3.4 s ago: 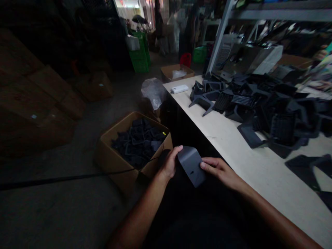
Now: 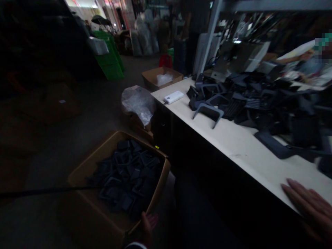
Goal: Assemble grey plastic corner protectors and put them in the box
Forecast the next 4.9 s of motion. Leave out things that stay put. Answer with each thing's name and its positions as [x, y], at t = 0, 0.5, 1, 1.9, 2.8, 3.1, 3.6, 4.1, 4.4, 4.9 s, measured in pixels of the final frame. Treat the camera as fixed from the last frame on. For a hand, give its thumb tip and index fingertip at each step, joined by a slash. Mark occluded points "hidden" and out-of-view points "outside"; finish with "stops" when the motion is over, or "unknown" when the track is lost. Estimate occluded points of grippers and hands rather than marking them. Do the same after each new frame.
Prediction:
open cardboard box of grey parts: [122, 183] [143, 164] stops
grey ribbed U-shaped bracket: [326, 166] [326, 166] [326, 166] [326, 166] [326, 166] [326, 166] [326, 166] [326, 166] [320, 163] [272, 188]

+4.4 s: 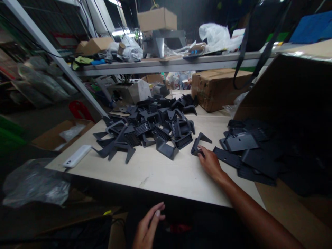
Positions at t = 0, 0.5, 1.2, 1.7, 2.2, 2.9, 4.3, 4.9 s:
grey ribbed U-shaped bracket: [198, 145] [170, 194] [167, 210] [182, 221] [188, 225] [180, 213] [163, 214] [164, 219]
grey cover plate with keyhole: hidden [262, 160] [259, 158] [254, 154] [217, 173] [208, 185] [145, 242] [156, 245]
left hand: [159, 211]/[163, 203] [163, 184]/[179, 185] [170, 201]/[178, 192] [181, 200]/[197, 202] [176, 201]/[204, 205] [159, 202]/[177, 187] [151, 217]/[166, 193] [151, 200]/[155, 204]
right hand: [200, 153]/[197, 146] [186, 201]/[180, 194] [254, 164]/[261, 151] [245, 160]/[251, 148] [210, 180]/[208, 165] [207, 187]/[202, 172] [164, 210]/[164, 207] [164, 230]/[163, 219]

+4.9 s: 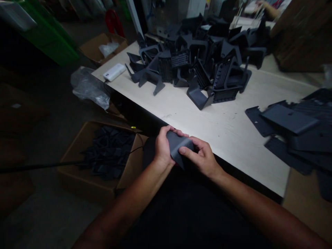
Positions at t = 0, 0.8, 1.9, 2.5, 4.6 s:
grey ribbed U-shaped bracket: [176, 147] [188, 155] [182, 143] [180, 167] [176, 181]
grey cover plate with keyhole: [183, 147] [191, 156] [184, 141] [184, 167] [179, 180]
left hand: [172, 126]/[175, 130] [183, 135]/[177, 149] [170, 140]/[174, 146] [178, 146]/[179, 148] [170, 167]/[171, 164]
right hand: [180, 149]/[179, 143] [198, 142]/[198, 152] [191, 141]/[186, 147] [187, 174]/[181, 172] [184, 175]/[182, 173]

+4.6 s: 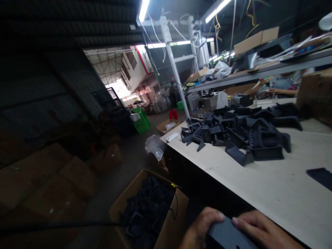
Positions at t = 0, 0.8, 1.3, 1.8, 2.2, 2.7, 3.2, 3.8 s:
grey ribbed U-shaped bracket: [228, 236] [225, 204] [221, 204] [217, 204] [225, 217] [165, 180] hidden hidden
grey cover plate with keyhole: [232, 236] [228, 209] [226, 207] [221, 207] [228, 217] [165, 176] hidden hidden
left hand: [220, 214]/[220, 217] [206, 187]/[219, 196] [216, 192]/[225, 196] [209, 190]/[216, 193] [205, 193]/[216, 204] [154, 191]/[160, 185] [198, 203]/[207, 199] [198, 215]/[201, 211]
right hand: [234, 217]/[235, 228] [231, 208]/[224, 204] [226, 212]/[225, 215] [219, 215]/[219, 211] [227, 204]/[225, 207] [233, 190]/[234, 192] [246, 191]/[246, 193] [255, 161]/[258, 153]

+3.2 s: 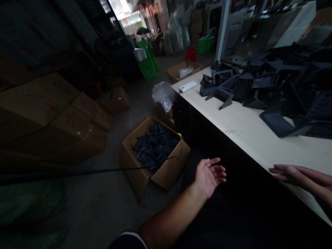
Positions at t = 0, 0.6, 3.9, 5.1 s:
grey ribbed U-shaped bracket: [281, 124] [281, 124] [215, 157] [220, 145]
grey cover plate with keyhole: outside outside hidden [230, 141]
left hand: [208, 160]/[219, 160] [204, 168]/[206, 166] [204, 139]/[237, 147] [218, 121]/[236, 129]
right hand: [285, 169]/[275, 167] [314, 137]/[324, 128] unknown

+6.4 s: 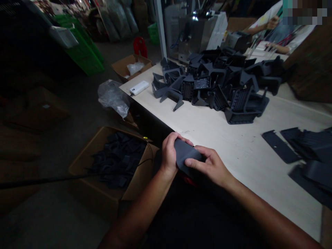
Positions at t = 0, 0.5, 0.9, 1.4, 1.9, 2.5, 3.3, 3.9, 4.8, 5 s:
grey ribbed U-shaped bracket: [184, 155] [194, 162] [199, 165] [183, 145] [183, 159] [183, 165] [183, 170] [191, 169] [186, 170] [188, 171]
grey cover plate with keyhole: [189, 156] [197, 163] [201, 166] [184, 143] [183, 167] [186, 168] [184, 170] [193, 169] [190, 174] [192, 174]
left hand: [178, 133]/[183, 140] [194, 146]/[182, 158] [190, 146]/[185, 158] [173, 143]/[176, 144] [175, 142]/[186, 149] [182, 149]/[186, 153] [174, 148]/[179, 153] [181, 158]/[182, 163] [185, 155]/[190, 156] [185, 156]/[190, 158]
right hand: [186, 163]/[188, 160] [197, 156]/[198, 157] [201, 149]/[204, 159] [212, 135]/[208, 140] [189, 176]/[190, 175] [191, 171]/[183, 167] [193, 164]/[193, 174] [198, 156]/[196, 155] [189, 181]/[185, 179] [189, 182]/[188, 179]

